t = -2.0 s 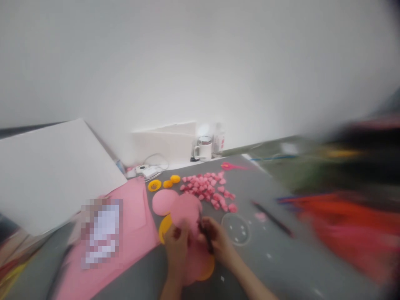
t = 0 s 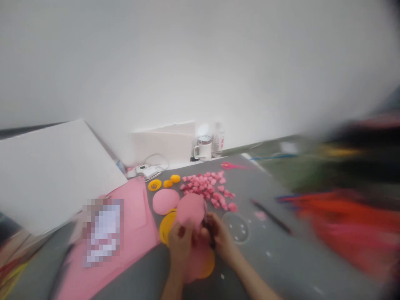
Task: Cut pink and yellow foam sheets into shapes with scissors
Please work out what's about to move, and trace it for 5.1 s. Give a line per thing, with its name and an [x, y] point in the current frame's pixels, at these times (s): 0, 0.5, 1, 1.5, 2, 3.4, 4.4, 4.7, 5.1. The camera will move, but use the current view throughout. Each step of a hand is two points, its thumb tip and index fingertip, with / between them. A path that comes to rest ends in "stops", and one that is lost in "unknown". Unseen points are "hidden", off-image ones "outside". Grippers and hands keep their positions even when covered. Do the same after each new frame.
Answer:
pink foam circle: [191, 211] [187, 210] [184, 214] [187, 215] [189, 214] [184, 216] [188, 216] [187, 214] [185, 213]
right hand: [201, 229]/[202, 221] [199, 232]/[201, 226] [194, 242]/[199, 228] [197, 236]/[200, 222] [198, 235]/[201, 223] [196, 244]/[200, 228] [198, 240]/[200, 223] stops

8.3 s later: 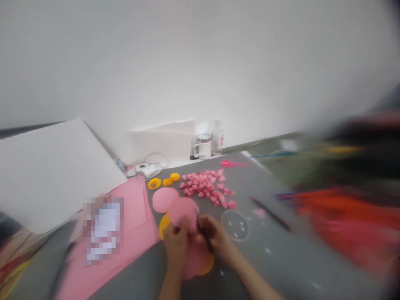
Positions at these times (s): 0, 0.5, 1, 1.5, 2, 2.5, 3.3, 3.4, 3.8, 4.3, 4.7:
right hand: [194, 244]/[198, 228] [196, 242]/[199, 226] [196, 240]/[200, 225] [197, 237]/[201, 224] [196, 238]/[200, 226] [196, 237]/[200, 222] [197, 237]/[202, 220] [196, 236]/[202, 221] [195, 236]/[202, 223] [195, 239]/[201, 226] [197, 237]/[201, 222]

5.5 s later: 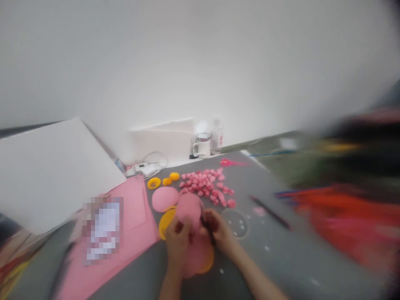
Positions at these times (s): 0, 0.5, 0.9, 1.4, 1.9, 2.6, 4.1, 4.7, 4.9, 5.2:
right hand: [197, 234]/[202, 218] [195, 236]/[202, 225] [194, 240]/[201, 228] [195, 238]/[200, 221] [195, 238]/[200, 224] [195, 238]/[201, 224] [195, 236]/[201, 222] stops

